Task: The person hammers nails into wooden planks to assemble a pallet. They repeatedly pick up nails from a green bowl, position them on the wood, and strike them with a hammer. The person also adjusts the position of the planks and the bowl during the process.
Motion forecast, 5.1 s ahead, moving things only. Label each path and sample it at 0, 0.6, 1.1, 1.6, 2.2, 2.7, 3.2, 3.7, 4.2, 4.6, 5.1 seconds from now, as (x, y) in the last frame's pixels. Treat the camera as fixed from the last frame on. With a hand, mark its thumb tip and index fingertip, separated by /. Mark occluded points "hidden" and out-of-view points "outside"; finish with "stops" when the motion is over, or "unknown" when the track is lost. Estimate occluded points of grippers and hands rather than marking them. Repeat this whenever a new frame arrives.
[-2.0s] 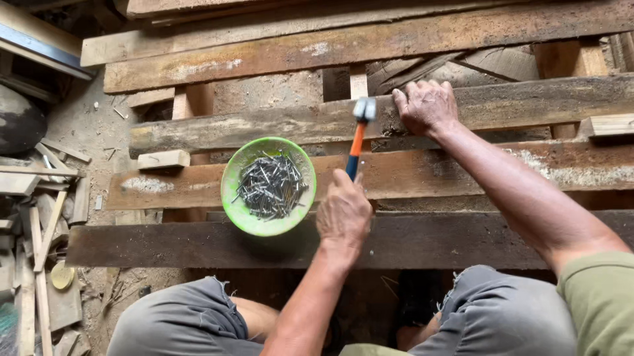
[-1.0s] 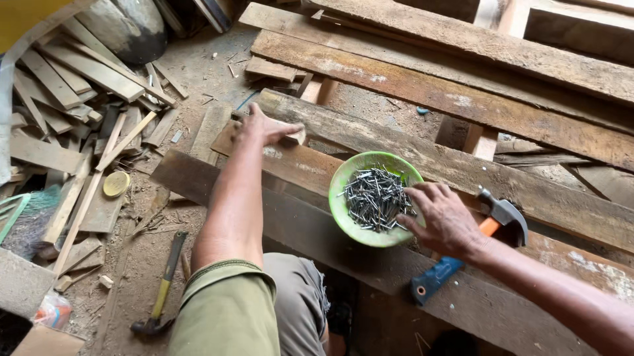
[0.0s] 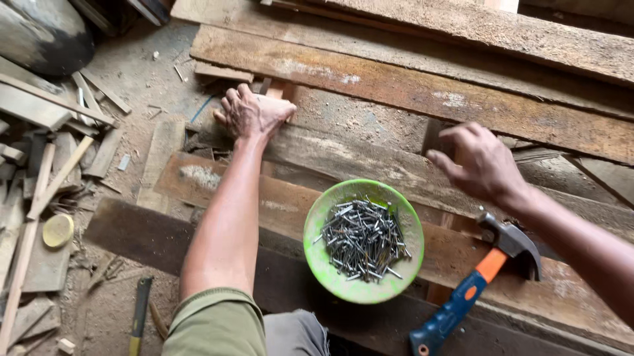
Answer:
orange-brown plank with white marks: (471, 104) (461, 103) (472, 119) (514, 127) (531, 129) (524, 128) (523, 141) (512, 139) (500, 136) (474, 140) (456, 128)
left hand: (292, 110)/(246, 89) (292, 110)/(238, 82) (305, 111)/(250, 78) (366, 99)/(346, 64) (560, 172)/(575, 120) (573, 179)/(564, 116) (603, 181)/(570, 139) (595, 179)/(571, 132) (587, 177)/(558, 137) (552, 150)/(528, 129) (426, 133)/(427, 102)
right hand: (429, 159)/(441, 136) (421, 122)/(419, 86) (424, 142)/(422, 105) (527, 205)/(547, 184) outside outside outside outside outside outside (398, 239)/(395, 238)

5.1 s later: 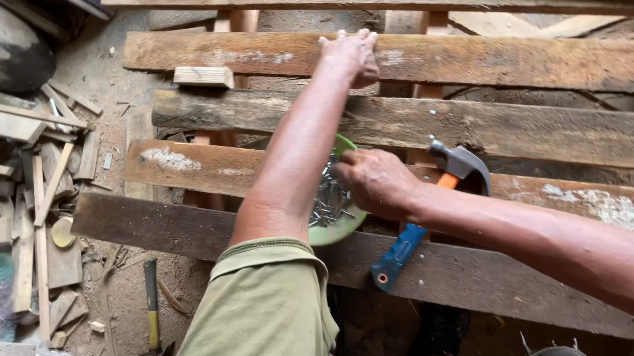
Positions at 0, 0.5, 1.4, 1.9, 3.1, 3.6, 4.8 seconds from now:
claw hammer with orange and blue handle: (442, 188) (442, 188) (442, 188) (442, 188) (434, 176) (450, 30) outside
orange-brown plank with white marks: (411, 58) (411, 59) (410, 59) (419, 53) (471, 49) stops
steel nail: hidden hidden (328, 145) (461, 13) (459, 26) (454, 33) hidden
left hand: (379, 70)/(377, 36) (376, 69)/(382, 37) (376, 69)/(380, 37) (381, 73)/(379, 42) (432, 206)/(412, 204) (445, 54)/(428, 65) outside/(467, 5)
right hand: (351, 181)/(348, 181) (328, 173)/(337, 173) (338, 145)/(336, 141) (466, 17)/(464, 15) (441, 31)/(442, 32) (440, 33)/(441, 37) (477, 36)/(478, 41)

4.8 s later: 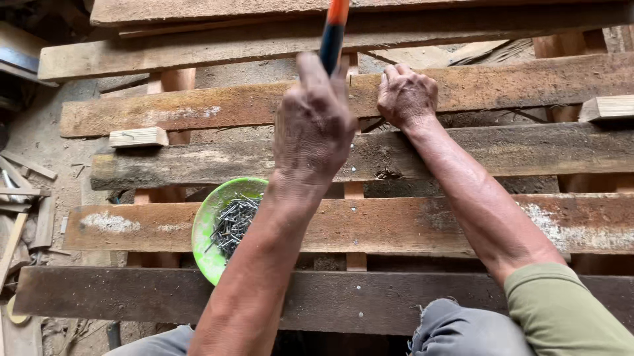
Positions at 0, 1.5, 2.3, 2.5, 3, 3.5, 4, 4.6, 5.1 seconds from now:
claw hammer with orange and blue handle: (334, 28) (324, 137) (328, 120) (339, 119) (331, 116) (320, 105) (312, 79) (333, 137) (338, 108)
left hand: (338, 66)/(322, 73) (334, 157)/(328, 167) (332, 147)/(328, 155) (339, 148)/(334, 153) (346, 152)/(330, 159) (332, 139)/(324, 144) (324, 130)/(313, 132) (342, 162)/(328, 162) (341, 139)/(331, 136)
right hand: (379, 73)/(385, 76) (366, 80)/(373, 69) (347, 93)/(347, 88) (346, 97)/(346, 95) (380, 76)/(398, 56) (384, 73)/(402, 67) stops

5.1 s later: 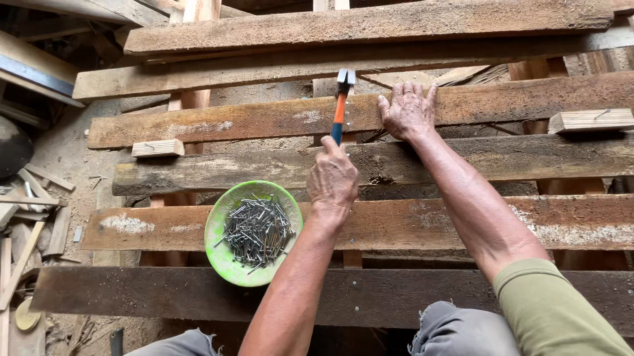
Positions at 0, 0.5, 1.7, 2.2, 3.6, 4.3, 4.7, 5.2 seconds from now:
claw hammer with orange and blue handle: (338, 124) (353, 163) (359, 177) stops
small wooden spacer block: (157, 148) (157, 148) (82, 132) (165, 104) (164, 98) hidden hidden hidden
small wooden spacer block: (591, 121) (591, 121) hidden hidden hidden (587, 108) (593, 113) outside
pale tan plank: (352, 59) (352, 59) (352, 59) (352, 59) (362, 82) (356, 88) (368, 75) (369, 72)
left hand: (340, 148)/(332, 146) (348, 195)/(334, 177) (93, 128)/(99, 129) (197, 102)/(151, 96) (197, 97)/(142, 83) (410, 88)/(412, 55) (419, 75)/(413, 57) (422, 78)/(421, 51)
right hand: (378, 97)/(397, 95) (381, 98)/(396, 91) (266, 142)/(265, 110) (293, 95)/(291, 62) (314, 95)/(313, 68) (547, 126)/(625, 100) (555, 136)/(611, 113) outside

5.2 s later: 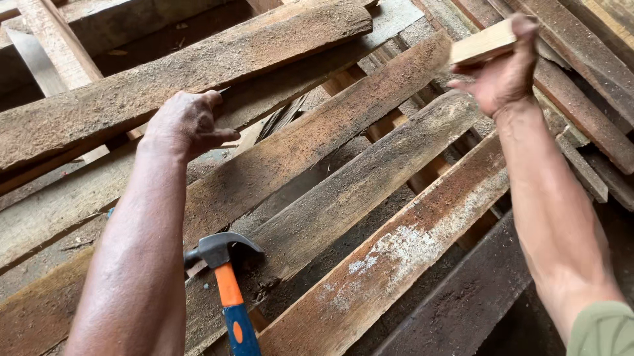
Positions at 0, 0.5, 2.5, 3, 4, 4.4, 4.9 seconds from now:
small wooden spacer block: (487, 43) (355, 67) hidden (360, 71) stops
pale tan plank: (183, 133) (177, 137) (100, 189) (107, 188) (112, 182) (117, 176) (137, 170)
steel nail: hidden hidden hidden hidden outside (44, 160) (90, 170)
left hand: (239, 139)/(219, 108) (236, 134)/(215, 108) (28, 241)/(9, 215) outside/(15, 226) (0, 234)/(15, 224) outside/(12, 224) (33, 229)/outside
right hand: (493, 29)/(460, 39) (326, 85)/(370, 44) outside (60, 307)/(59, 286) (37, 269)/(44, 268) (100, 137)/(100, 139) (113, 143)/(118, 146)

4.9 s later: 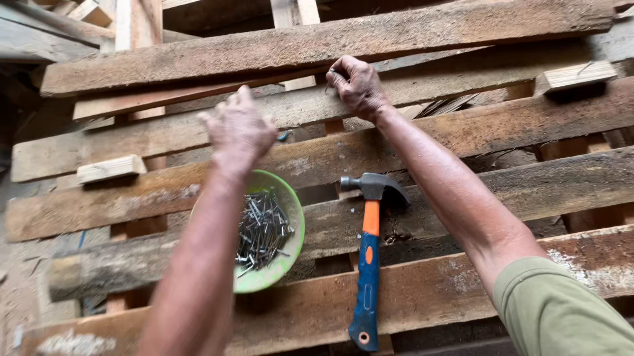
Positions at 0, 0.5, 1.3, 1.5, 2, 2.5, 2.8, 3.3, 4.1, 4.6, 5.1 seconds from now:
claw hammer with orange and blue handle: (371, 235) (367, 231) (324, 82) (320, 84) (326, 88) (324, 36) (327, 87) (345, 48) (328, 115) (315, 130) (307, 133)
steel nail: (328, 83) (340, 78) (343, 72) (341, 73) (340, 76) (338, 83) (338, 83) hidden hidden hidden hidden
left hand: (271, 113)/(248, 93) (380, 264)/(353, 260) (335, 110)/(326, 128) (330, 116)/(321, 129) (330, 117)/(325, 128) (343, 89)/(326, 94) (330, 108)/(323, 123) (356, 93)/(339, 100) (335, 134)/(322, 143) (328, 146)/(322, 161) (322, 148)/(317, 163)
right hand: (329, 70)/(331, 74) (327, 73)/(329, 77) (329, 76)/(330, 79) (328, 76)/(328, 80) (335, 81)/(334, 84) (347, 78)/(348, 82) (343, 76)/(349, 85) (343, 78)/(347, 80) (394, 62)/(396, 50) (332, 77)/(341, 71) (323, 91)/(333, 89)

